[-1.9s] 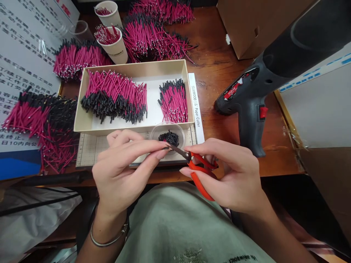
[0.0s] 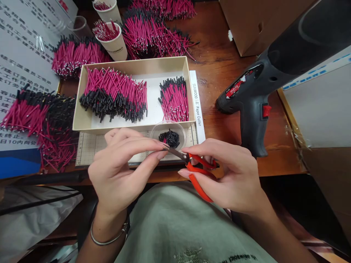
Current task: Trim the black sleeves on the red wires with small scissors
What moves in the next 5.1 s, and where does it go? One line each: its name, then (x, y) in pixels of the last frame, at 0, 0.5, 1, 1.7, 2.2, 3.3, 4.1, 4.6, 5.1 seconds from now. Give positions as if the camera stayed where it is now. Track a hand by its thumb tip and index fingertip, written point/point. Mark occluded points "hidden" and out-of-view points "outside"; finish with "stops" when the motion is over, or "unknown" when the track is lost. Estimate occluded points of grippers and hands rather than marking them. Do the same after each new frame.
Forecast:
small red-handled scissors: (197, 166) (199, 165) (197, 165) (204, 163) (212, 164) (208, 159) (206, 164) (207, 164) (209, 157)
red wire with black sleeve: (166, 148) (167, 149) (165, 149) (161, 151) hidden (123, 93) (154, 118) (145, 113) (89, 66)
left hand: (164, 144)/(166, 147) (162, 144)/(167, 149) (160, 144)/(167, 150) (153, 143)/(160, 142) unknown
right hand: (180, 164)/(179, 161) (182, 162)/(179, 162) (181, 164)/(177, 164) (190, 159)/(183, 157) (198, 156)/(192, 153) (196, 150)/(192, 149) (192, 158)/(188, 154) (195, 157)/(189, 154) (197, 151)/(192, 149)

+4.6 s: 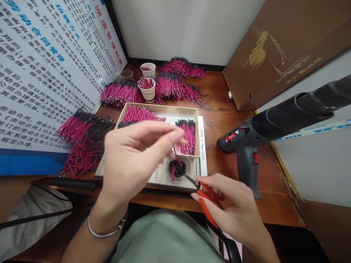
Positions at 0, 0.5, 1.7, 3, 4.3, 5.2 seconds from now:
small red-handled scissors: (207, 195) (209, 190) (214, 186) (210, 182) stops
red wire with black sleeve: (177, 155) (136, 109) hidden hidden hidden hidden
left hand: (178, 125)/(179, 129) (136, 108)/(137, 108) (182, 162)/(178, 171) (176, 162)/(175, 171) (173, 161)/(173, 170) (174, 164)/(174, 173)
right hand: (197, 187)/(194, 184) (199, 182)/(196, 180) (203, 180)/(202, 176) (213, 174)/(206, 179) (212, 173)/(206, 179) (211, 173)/(204, 175)

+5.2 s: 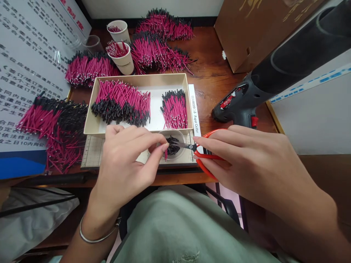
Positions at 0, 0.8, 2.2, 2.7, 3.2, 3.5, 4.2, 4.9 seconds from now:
small red-handled scissors: (205, 152) (205, 152) (205, 152) (218, 174) (219, 172) (218, 171) (216, 170) (212, 170)
left hand: (164, 140)/(165, 149) (166, 135)/(170, 147) (163, 135)/(166, 145) (161, 136)/(166, 146) (162, 136)/(167, 146) (169, 138)/(173, 149) (164, 139)/(168, 150) (159, 135)/(164, 145)
right hand: (206, 142)/(199, 147) (206, 142)/(199, 147) (207, 144)/(200, 148) (197, 158)/(190, 174) (196, 158)/(192, 174) (195, 156)/(190, 170) (196, 156)/(189, 170) (185, 167)/(190, 174)

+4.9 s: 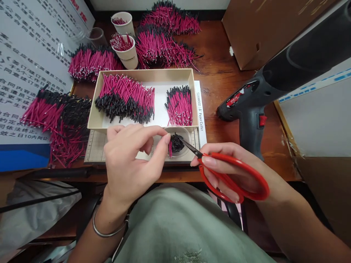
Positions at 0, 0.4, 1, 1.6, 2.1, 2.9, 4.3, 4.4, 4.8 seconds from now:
small red-handled scissors: (219, 169) (207, 170) (209, 172) (228, 169) (217, 175) (217, 169) (210, 159) stops
red wire with black sleeve: (169, 137) (171, 140) (172, 138) (174, 136) (171, 111) hidden hidden hidden hidden
red wire with black sleeve: hidden hidden hidden hidden hidden (171, 101) (179, 142) stops
left hand: (164, 132)/(168, 142) (165, 136)/(170, 146) (166, 134)/(169, 143) (170, 134)/(172, 143) (169, 112)/(168, 119) (168, 99)/(168, 102) (174, 138)/(181, 141) stops
right hand: (191, 165)/(195, 172) (178, 170)/(192, 172) (183, 170)/(196, 178) (217, 149)/(205, 179) (185, 176)/(194, 166) (190, 164)/(198, 152) (195, 160)/(197, 153) stops

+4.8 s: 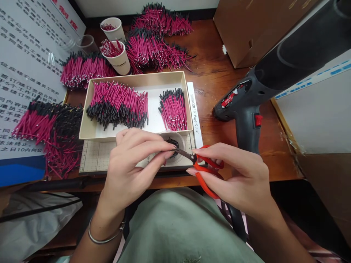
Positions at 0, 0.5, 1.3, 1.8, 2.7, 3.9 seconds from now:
left hand: (168, 147)/(174, 149) (170, 148)/(175, 152) (165, 144)/(171, 150) (164, 142)/(167, 151) (166, 140)/(166, 151) (168, 144)/(168, 148)

